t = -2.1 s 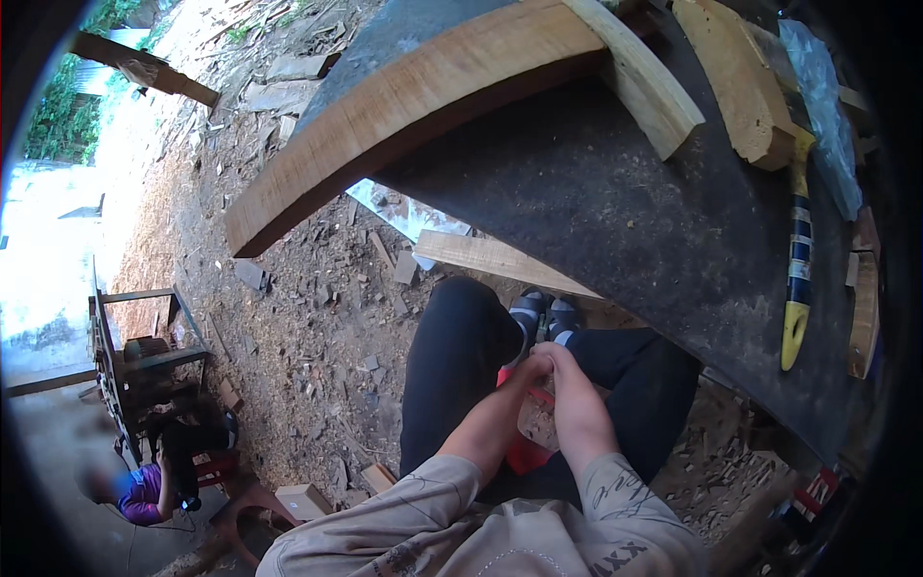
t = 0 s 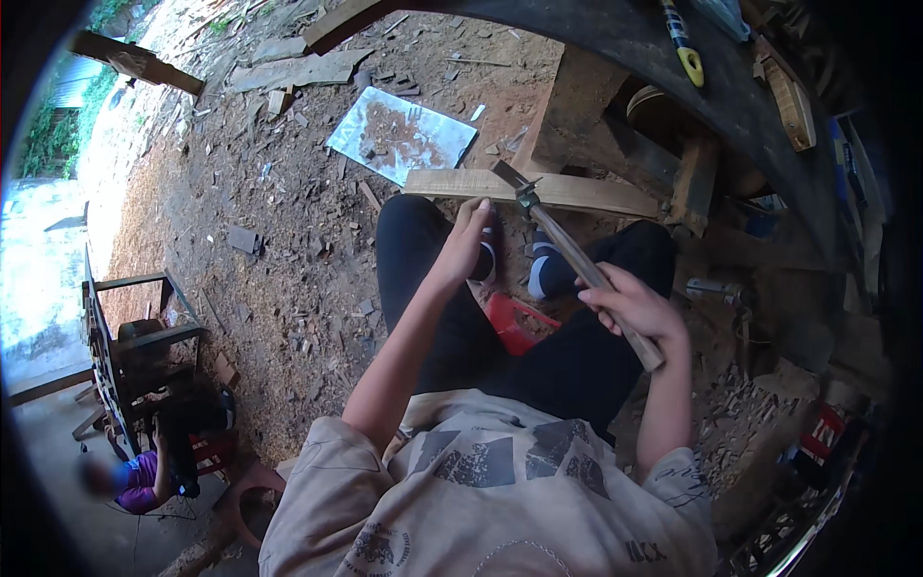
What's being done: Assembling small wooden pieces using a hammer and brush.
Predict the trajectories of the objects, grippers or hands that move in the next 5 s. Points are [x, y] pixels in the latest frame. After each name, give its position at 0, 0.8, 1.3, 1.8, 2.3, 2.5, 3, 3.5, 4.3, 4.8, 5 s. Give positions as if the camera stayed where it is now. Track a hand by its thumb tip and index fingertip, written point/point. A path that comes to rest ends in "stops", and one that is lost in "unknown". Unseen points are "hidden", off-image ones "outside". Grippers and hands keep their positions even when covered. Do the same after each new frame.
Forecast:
claw hammer with wooden handle: [581, 265] [599, 289] [608, 279] [602, 275] [604, 289] [599, 284] [591, 283] [567, 276] [514, 247] [529, 236] [536, 233]
small dark wood scrap with nail: [511, 176] [540, 168] [551, 171] [554, 192] [560, 193] [553, 192] [542, 191] [497, 159] hidden hidden hidden
left hand: [492, 205]/[498, 206] [534, 186]/[534, 177] [548, 191]/[534, 171] [559, 205]/[558, 178] [555, 204]/[547, 185] [556, 206]/[548, 181] [550, 206]/[542, 178] [487, 173]/[480, 157] [388, 327]/[398, 337] [68, 150]/[83, 92] [196, 85]/[237, 64]
right hand: [588, 296]/[582, 288] [599, 352]/[590, 319] [593, 318]/[607, 284] [590, 322]/[602, 291] [591, 323]/[604, 291] [587, 321]/[601, 289] [582, 318]/[595, 287] [566, 316]/[577, 278] [524, 271]/[532, 253] [535, 265]/[543, 253] [535, 267]/[543, 255]

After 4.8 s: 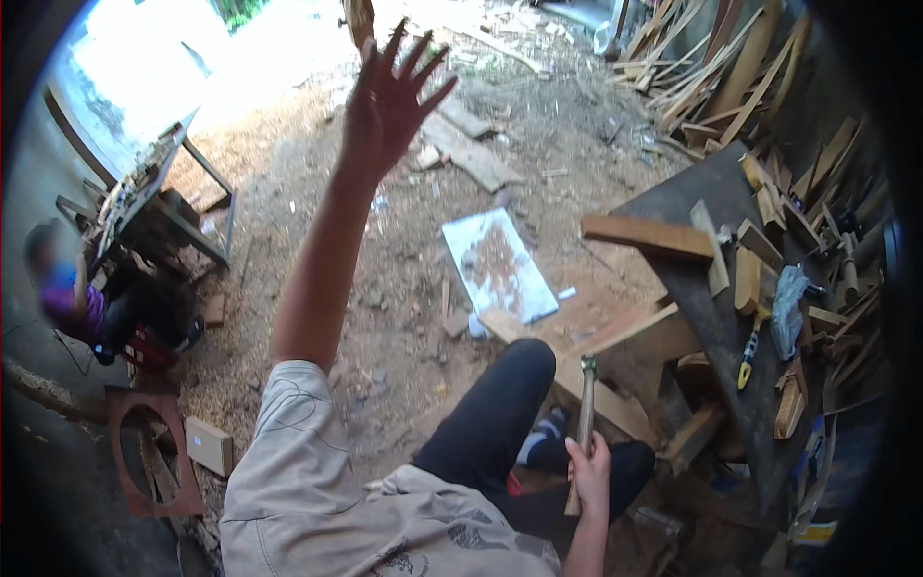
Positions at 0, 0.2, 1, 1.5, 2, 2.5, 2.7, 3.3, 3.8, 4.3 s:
claw hammer with wooden handle: [586, 423] [589, 422] [621, 470] [678, 511] [768, 516] [775, 521] stops
short thick wooden block: [746, 280] [746, 280] [746, 280] [746, 280] [746, 280] [746, 280] [746, 280] [750, 277] [748, 245] [707, 200]
left hand: [366, 60]/[407, 30] [501, 165]/[514, 167] [639, 395]/[644, 416] [633, 387]/[649, 402] [599, 371]/[615, 383] [597, 385]/[610, 397] [611, 399]/[621, 409] [768, 305]/[751, 265] [758, 281]/[749, 239] [716, 229]/[706, 190]
right hand: [570, 442]/[577, 436] [568, 443]/[576, 437] [595, 500]/[620, 483] [634, 537]/[667, 533] [745, 553]/[775, 531] [780, 443]/[800, 422] [789, 399]/[803, 383] [787, 378]/[790, 376] stops

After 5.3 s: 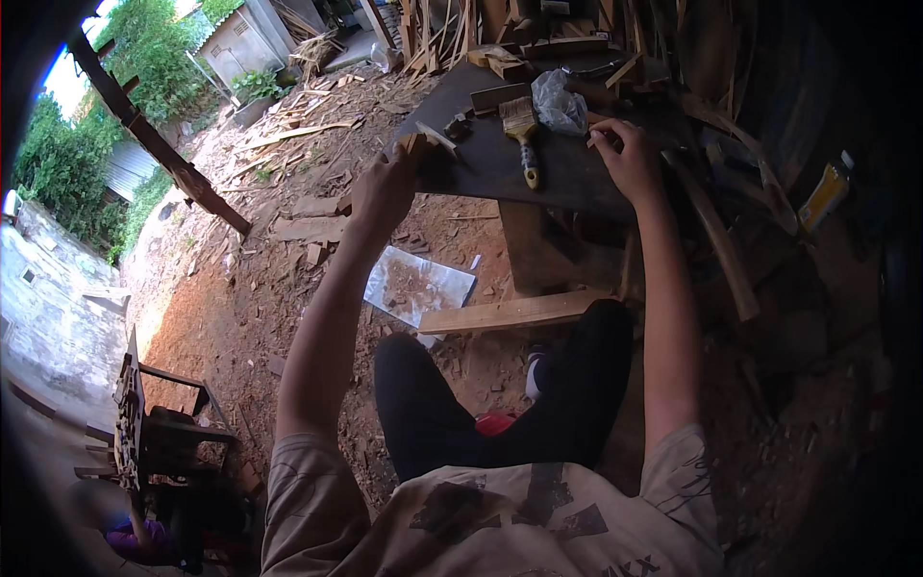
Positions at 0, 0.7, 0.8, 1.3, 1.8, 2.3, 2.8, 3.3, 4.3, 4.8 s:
left hand: [413, 168]/[403, 155] [408, 166]/[397, 152] [412, 163]/[405, 142] [410, 168]/[398, 151] [410, 169]/[399, 149] [409, 166]/[401, 146] [398, 148]/[397, 133] [399, 150]/[395, 136] [418, 155]/[394, 147] [413, 151]/[391, 149]
right hand: [599, 134]/[602, 131] [598, 138]/[598, 135] [600, 139]/[601, 133] [614, 109]/[623, 94] [613, 130]/[611, 119] [608, 134]/[607, 128] [611, 133]/[609, 129] [608, 133]/[608, 128] [564, 141]/[565, 127] [546, 154]/[548, 121]

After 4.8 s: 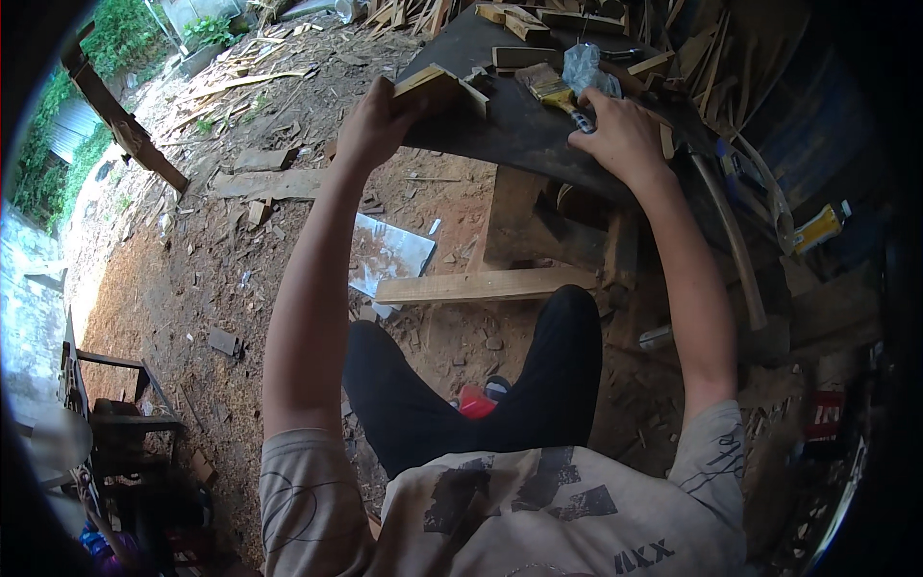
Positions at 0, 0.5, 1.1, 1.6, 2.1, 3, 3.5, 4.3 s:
paintbrush with yellow and black handle: [562, 101] [603, 55] [669, 119] [624, 117] [594, 107] [575, 109] [575, 121] [574, 137]
right hand: [584, 132]/[590, 98] [646, 35]/[643, 45] [708, 28]/[689, 52] [624, 17]/[633, 61] outside/[628, 46] [599, 17]/[600, 67] [508, 106]/[541, 115] [614, 25]/[617, 24]

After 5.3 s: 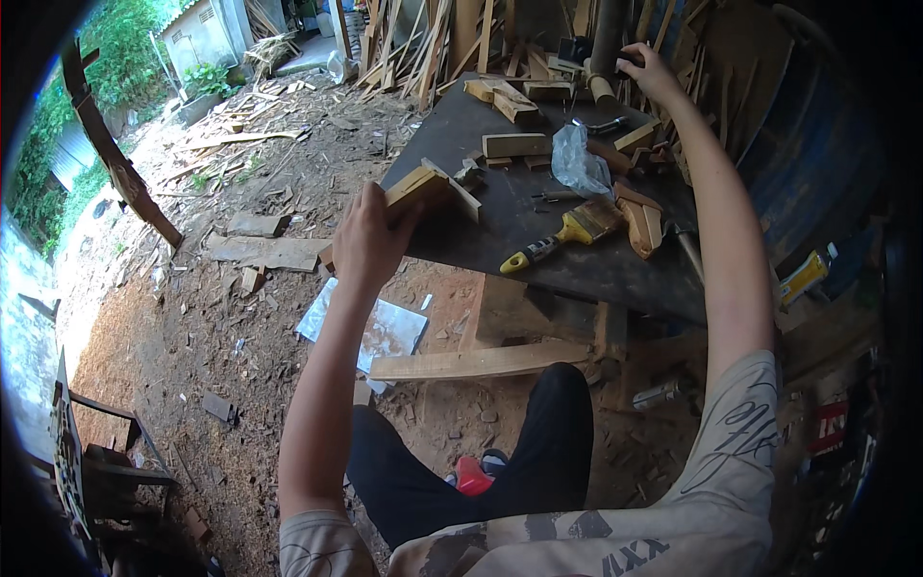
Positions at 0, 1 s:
right hand: [616, 60]/[624, 48] [624, 30]/[614, 38]

